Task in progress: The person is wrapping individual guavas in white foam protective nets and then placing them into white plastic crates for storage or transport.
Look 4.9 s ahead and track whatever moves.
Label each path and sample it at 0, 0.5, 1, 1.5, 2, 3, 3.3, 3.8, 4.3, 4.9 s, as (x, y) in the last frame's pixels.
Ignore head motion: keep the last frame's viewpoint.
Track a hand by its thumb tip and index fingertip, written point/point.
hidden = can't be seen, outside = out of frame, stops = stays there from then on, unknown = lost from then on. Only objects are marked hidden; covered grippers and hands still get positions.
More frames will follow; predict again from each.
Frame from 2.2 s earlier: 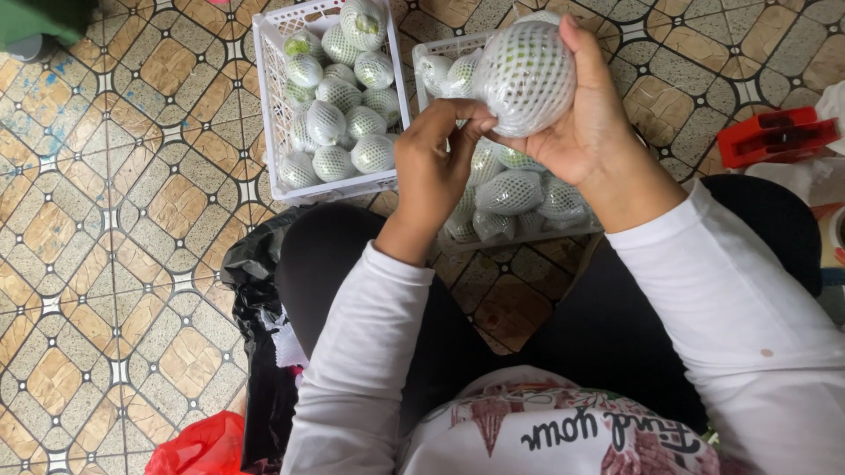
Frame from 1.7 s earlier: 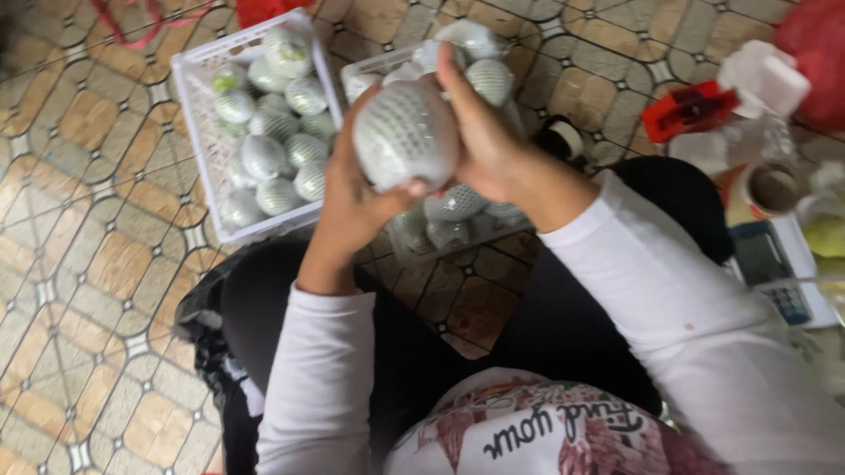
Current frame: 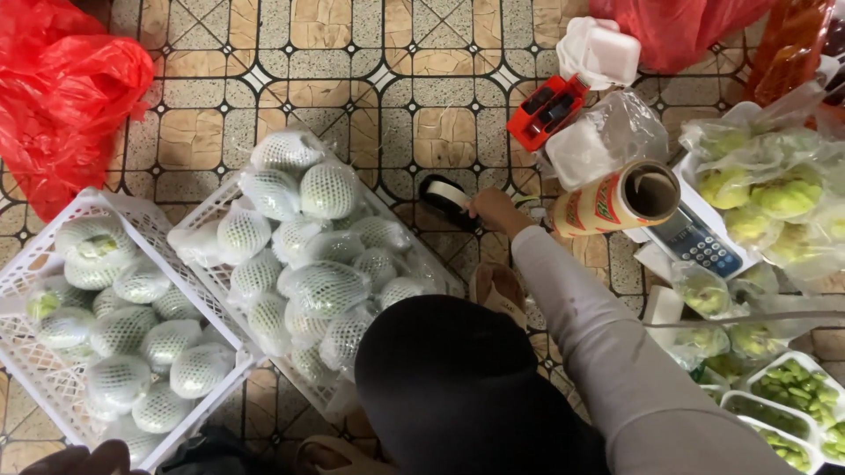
guava in white foam net and plastic wrap: hidden hidden outside outside outside outside (167, 457) (164, 442) (172, 451) outside
right hand: (489, 222)/(476, 214) (476, 219)/(475, 221) (478, 215)/(475, 220) (501, 228)/(503, 232) (384, 175)/(385, 183) outside outside outside outside/(58, 450) outside

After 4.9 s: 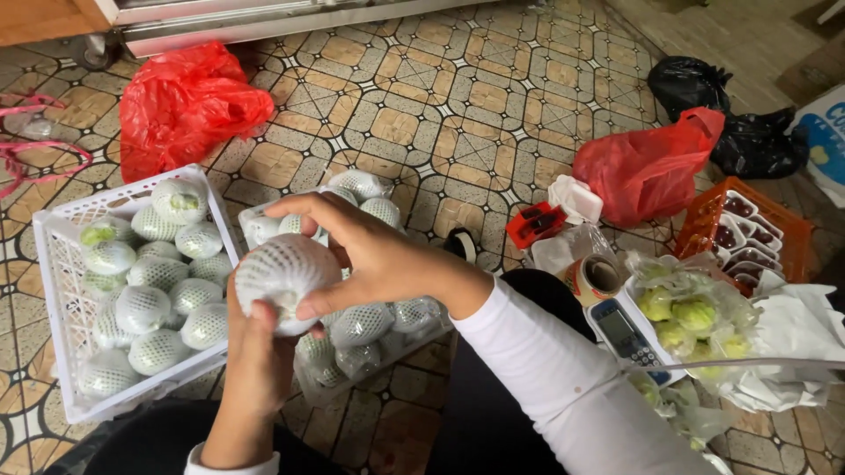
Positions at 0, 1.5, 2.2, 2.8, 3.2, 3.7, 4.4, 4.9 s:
guava in white foam net and plastic wrap: (287, 281) (202, 262) stops
guava in white foam net and plastic wrap: (358, 271) (358, 271) (377, 269) (334, 205) (281, 239) (292, 276) stops
left hand: (260, 311)/(273, 254) (157, 266)/(186, 282) (391, 297)/(356, 240) (368, 231)/(284, 176) (316, 283)/(289, 219) (348, 312)/(221, 237) (335, 289)/(253, 242) (339, 290)/(255, 242)
right hand: (303, 315)/(271, 219) (359, 204)/(350, 162) (383, 187)/(380, 151) (352, 223)/(340, 164) (323, 238)/(305, 218) (336, 292)/(300, 222) (344, 198)/(340, 200) (328, 237)/(316, 236)

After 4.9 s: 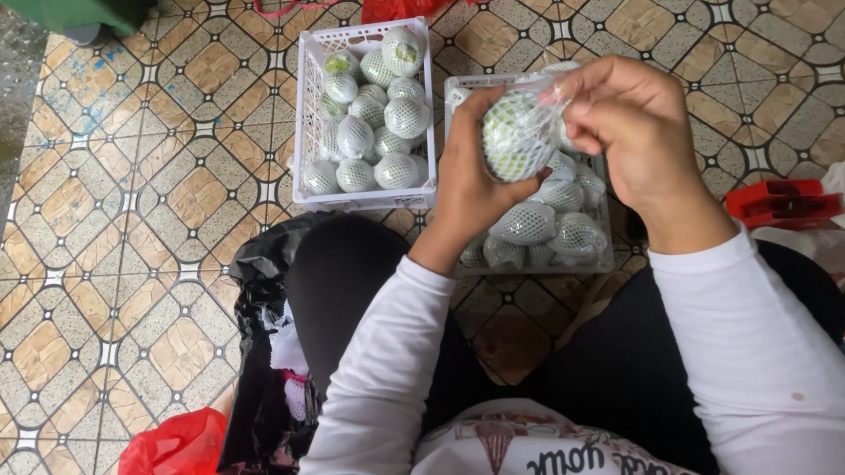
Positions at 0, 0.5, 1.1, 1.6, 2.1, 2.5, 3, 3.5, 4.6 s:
guava in white foam net and plastic wrap: (519, 135) (523, 135) (537, 138) (529, 179) (503, 167) (540, 207) (560, 185) (569, 162) (591, 125)
left hand: (547, 175)/(497, 93) (541, 173)/(500, 93) (538, 171)/(499, 98) (562, 178)/(541, 132) (475, 122)/(506, 105) (481, 150)/(485, 177) (493, 128)/(492, 171) (491, 129)/(500, 177) (531, 165)/(490, 158)
right hand: (573, 111)/(563, 104) (569, 112)/(570, 98) (571, 90)/(572, 96) (521, 145)/(528, 151) (513, 203)/(499, 119) (573, 165)/(502, 175) (553, 187)/(536, 131) (554, 158)/(541, 99) (564, 103)/(538, 116)

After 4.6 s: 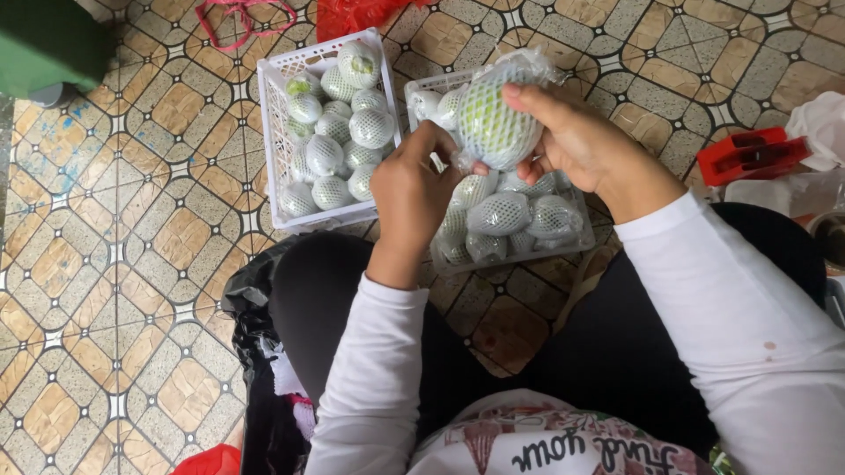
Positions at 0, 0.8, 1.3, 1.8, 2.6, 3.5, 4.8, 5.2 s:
guava in white foam net and plastic wrap: (502, 119) (508, 106) (502, 107) (501, 104) (500, 128) (453, 108) (451, 120) (452, 118)
black tape dispenser: (561, 209) (561, 209) (561, 209) (561, 209) (561, 209) (653, 159) (641, 170) (635, 177)
left hand: (486, 158)/(445, 158) (473, 143)/(476, 142) (470, 144)/(464, 143) (472, 142)/(472, 139) (497, 167)/(469, 108) (438, 112)/(464, 97) (436, 115)/(451, 106) (437, 112)/(451, 103)
right hand: (504, 95)/(487, 110) (513, 76)/(494, 92) (503, 84)/(494, 92) (497, 93)/(510, 78) (568, 58)/(510, 109) (653, 180)/(651, 191) (641, 201)/(632, 209) (637, 207)/(635, 209)

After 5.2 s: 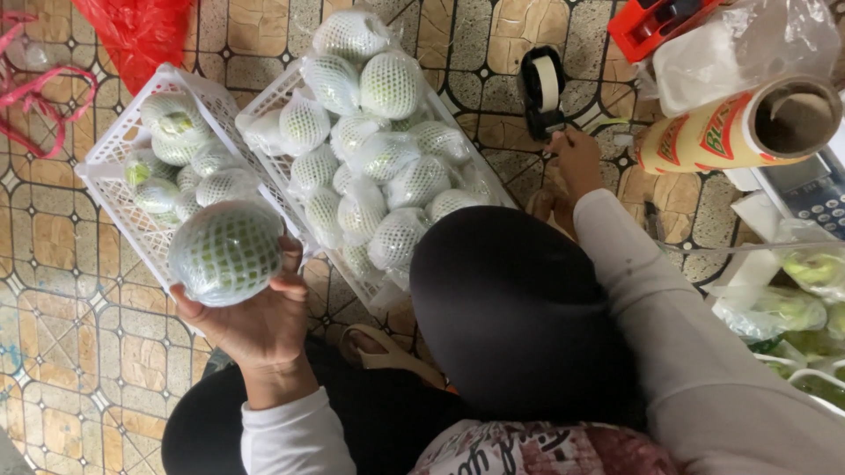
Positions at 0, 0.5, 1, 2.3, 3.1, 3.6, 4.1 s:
guava in white foam net and plastic wrap: (226, 252) (222, 264) (162, 362) (129, 461) (161, 402) (218, 336) (228, 316)
left hand: (183, 287)/(227, 217) (155, 284)/(222, 231) (160, 412)/(113, 317) outside/(68, 412) (219, 426)/(99, 350) (281, 334)/(155, 327) (285, 326)/(168, 300)
right hand: (556, 132)/(557, 129) (516, 123)/(516, 134) (181, 461)/(76, 419) (167, 460)/(41, 378) (209, 418)/(116, 379) (124, 379)/(100, 358) (65, 452)/(26, 390)

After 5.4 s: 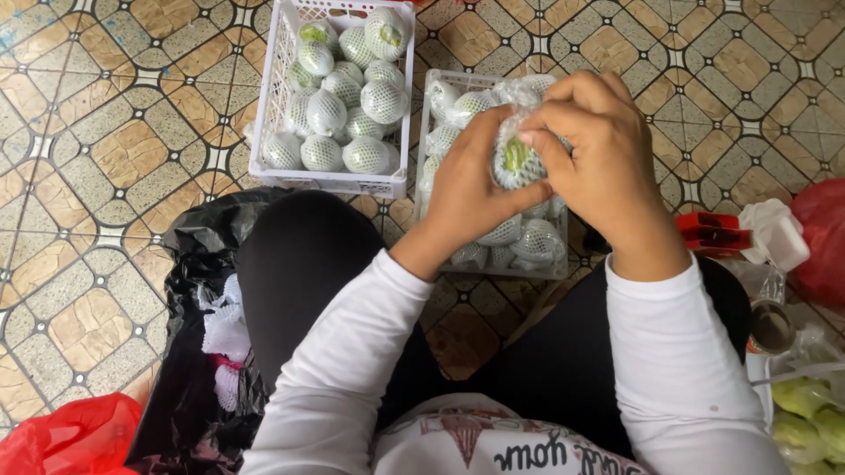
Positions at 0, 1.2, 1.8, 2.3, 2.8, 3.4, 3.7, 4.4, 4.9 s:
guava in white foam net and plastic wrap: (523, 153) (524, 177) (501, 167) (542, 173) (539, 149) (575, 155) (598, 152) (571, 152) (570, 139)
left hand: (551, 185)/(513, 111) (552, 196)/(535, 165) (470, 119)/(486, 123) (498, 122)/(500, 153) (477, 112)/(508, 118) (540, 189)/(538, 204) (537, 165)/(515, 187) (499, 153)/(488, 171) (500, 153)/(498, 173)
right hand: (526, 128)/(530, 127) (520, 133)/(518, 147) (485, 230)/(510, 113) (546, 198)/(530, 133) (540, 152)/(539, 102) (571, 134)/(559, 109) (631, 185)/(599, 83) (593, 180)/(584, 78) (567, 165)/(566, 96)

